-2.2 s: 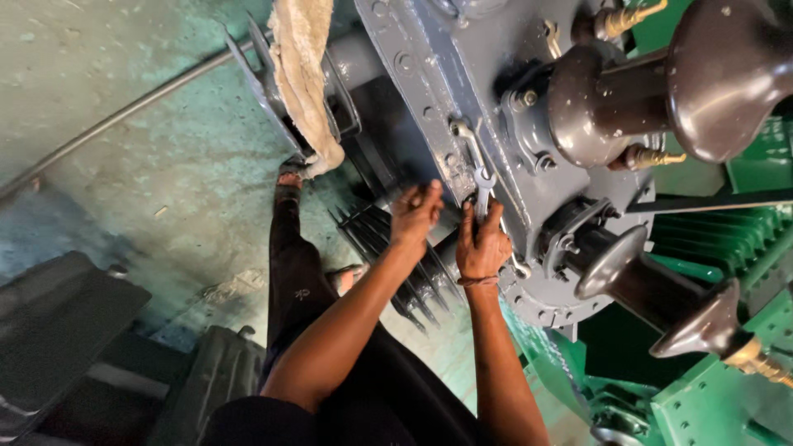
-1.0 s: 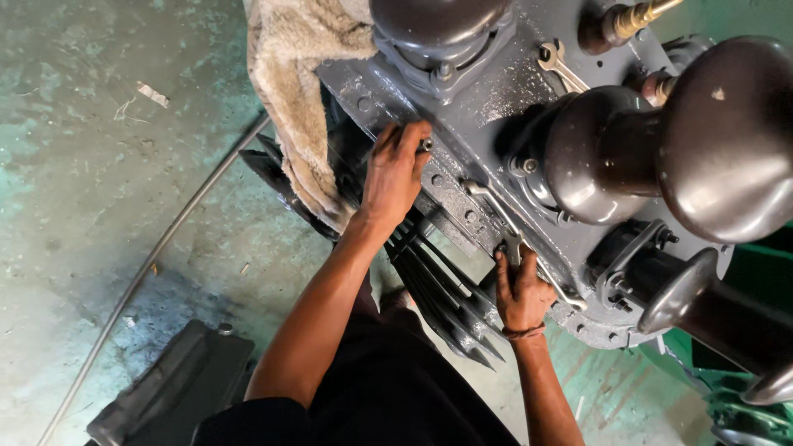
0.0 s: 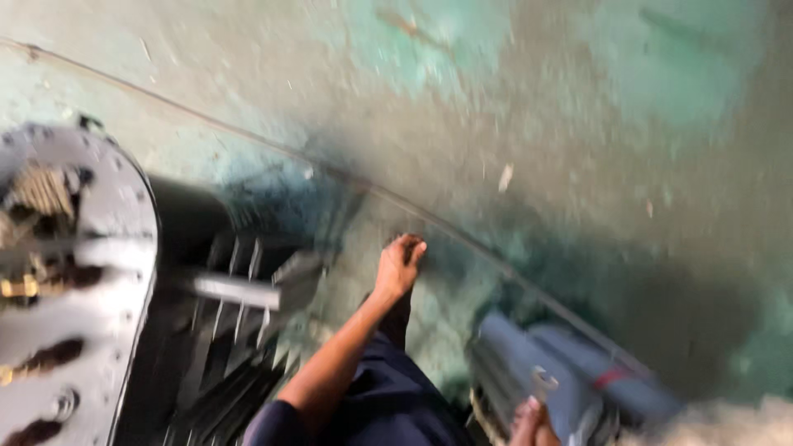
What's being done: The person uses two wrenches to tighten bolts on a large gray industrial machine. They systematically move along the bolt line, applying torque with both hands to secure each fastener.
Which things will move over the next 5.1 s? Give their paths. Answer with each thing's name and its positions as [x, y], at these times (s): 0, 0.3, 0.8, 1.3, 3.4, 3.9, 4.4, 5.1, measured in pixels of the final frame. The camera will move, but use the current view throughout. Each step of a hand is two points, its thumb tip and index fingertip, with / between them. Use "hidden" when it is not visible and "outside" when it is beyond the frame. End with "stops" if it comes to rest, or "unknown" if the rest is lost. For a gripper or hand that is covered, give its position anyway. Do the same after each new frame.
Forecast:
silver open-end wrench: [540, 399] [504, 267] [469, 72] outside hidden hidden outside outside
left hand: [423, 243]/[418, 240] [352, 100]/[354, 108] outside outside outside outside outside outside
right hand: [521, 387]/[537, 390] [491, 262]/[498, 273] [451, 57]/[463, 80] outside unknown

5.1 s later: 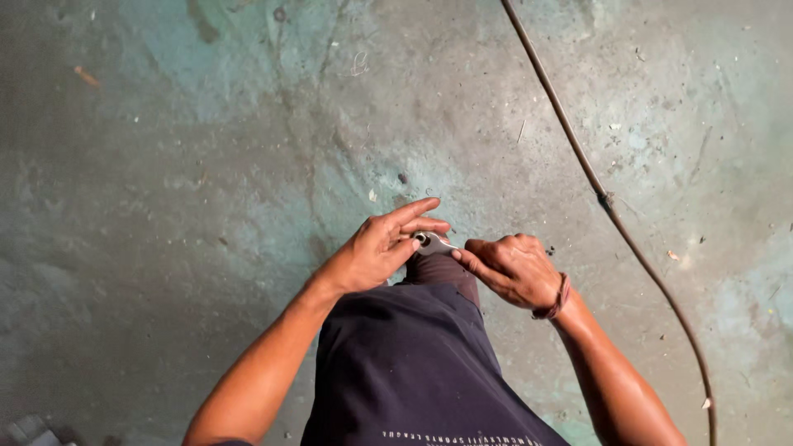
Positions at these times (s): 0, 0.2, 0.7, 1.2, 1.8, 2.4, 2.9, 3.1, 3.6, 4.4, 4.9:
silver open-end wrench: [461, 253] [476, 136] outside outside outside outside outside outside outside outside outside
small metal hex nut: [421, 238] [444, 113] hidden hidden hidden hidden hidden hidden hidden hidden hidden
left hand: [414, 244]/[436, 200] [445, 116]/[465, 80] outside outside outside outside outside outside outside outside outside
right hand: [459, 255]/[479, 263] [473, 135]/[493, 156] outside outside outside outside outside outside outside outside outside

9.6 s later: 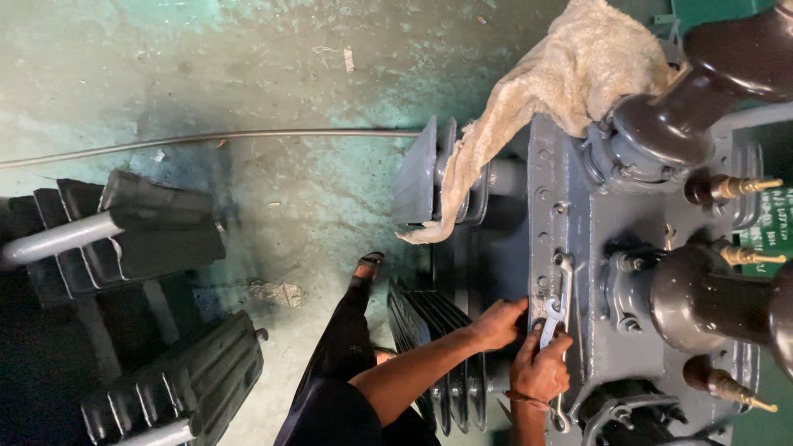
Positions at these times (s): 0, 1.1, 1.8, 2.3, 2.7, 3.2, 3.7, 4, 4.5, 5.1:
silver open-end wrench: [548, 333] [547, 344] [550, 344] [550, 344] [552, 344] [552, 341] [546, 342] [543, 339] [536, 342] [522, 337]
left hand: [523, 321]/[538, 305] [517, 322]/[521, 319] [510, 335]/[519, 322] [531, 333]/[542, 324] [524, 329]/[537, 315] [526, 331]/[538, 313] [523, 313]/[524, 307] [533, 318]/[536, 319] [524, 327]/[525, 331] [522, 316]/[534, 328]
right hand: [535, 328]/[558, 331] [538, 339]/[553, 344] [542, 338]/[557, 341] [541, 338]/[558, 342] [543, 337]/[562, 343] [542, 337]/[561, 344] [538, 337]/[557, 339] [534, 337]/[551, 340] [528, 338]/[545, 347] [515, 338]/[543, 345]

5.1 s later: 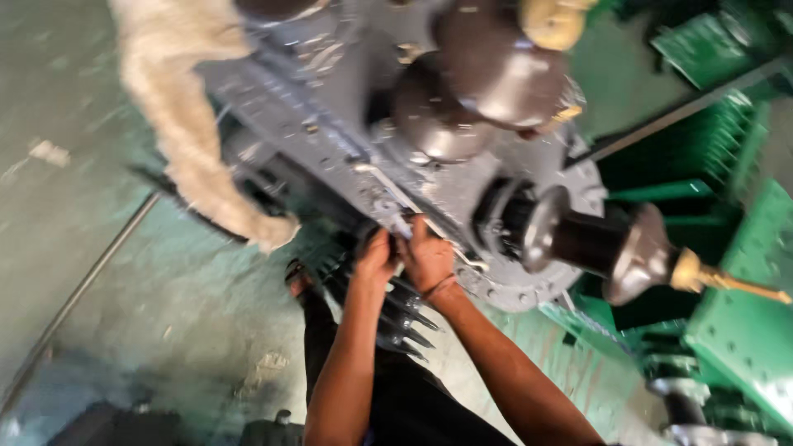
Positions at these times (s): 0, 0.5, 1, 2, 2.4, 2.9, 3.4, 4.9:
silver open-end wrench: [401, 228] [397, 232] [398, 228] [438, 253] [420, 297] [339, 356] [356, 348] [399, 273]
long silver ring wrench: [418, 214] [418, 214] [418, 214] [418, 214] [393, 242] [354, 307] [338, 279] [334, 270]
left hand: [391, 210]/[407, 208] [385, 215]/[403, 210] [382, 220]/[391, 210] [354, 225]/[369, 227] [349, 226]/[364, 220] [375, 248]/[385, 249] [382, 238]/[387, 233] [390, 244]/[394, 244]
right hand: [399, 234]/[419, 216] [392, 234]/[405, 225] [395, 232]/[407, 222] [426, 258]/[442, 236] [412, 308]/[425, 293] [325, 352]/[329, 342] [360, 339]/[346, 349] [396, 263]/[382, 296]

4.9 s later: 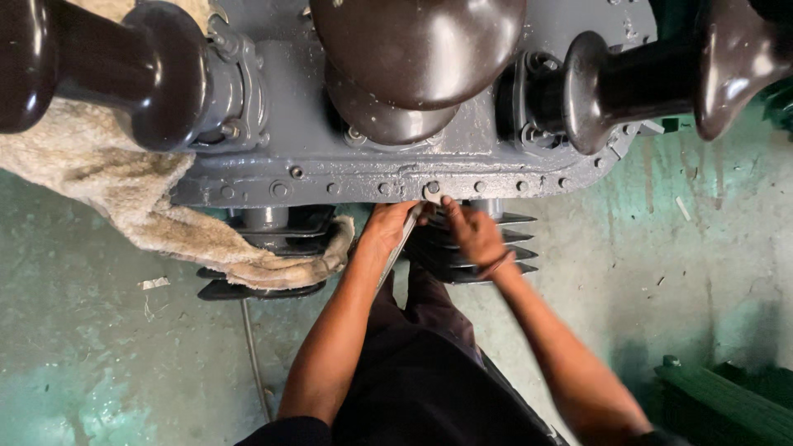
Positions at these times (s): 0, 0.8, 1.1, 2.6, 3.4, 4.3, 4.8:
silver open-end wrench: [451, 207] [459, 214] [416, 226] [396, 206] [501, 184] [487, 250] [501, 183]
left hand: [425, 187]/[428, 184] [433, 186]/[436, 182] [432, 195]/[439, 193] [432, 234]/[431, 196] [435, 181]/[444, 181] [431, 189]/[431, 183] [431, 186]/[438, 184]
right hand: [442, 202]/[451, 235] [460, 213]/[458, 234] [436, 205]/[419, 232] [405, 212]/[395, 224] [465, 186]/[496, 189] [471, 235]/[484, 256] [464, 191]/[489, 191]

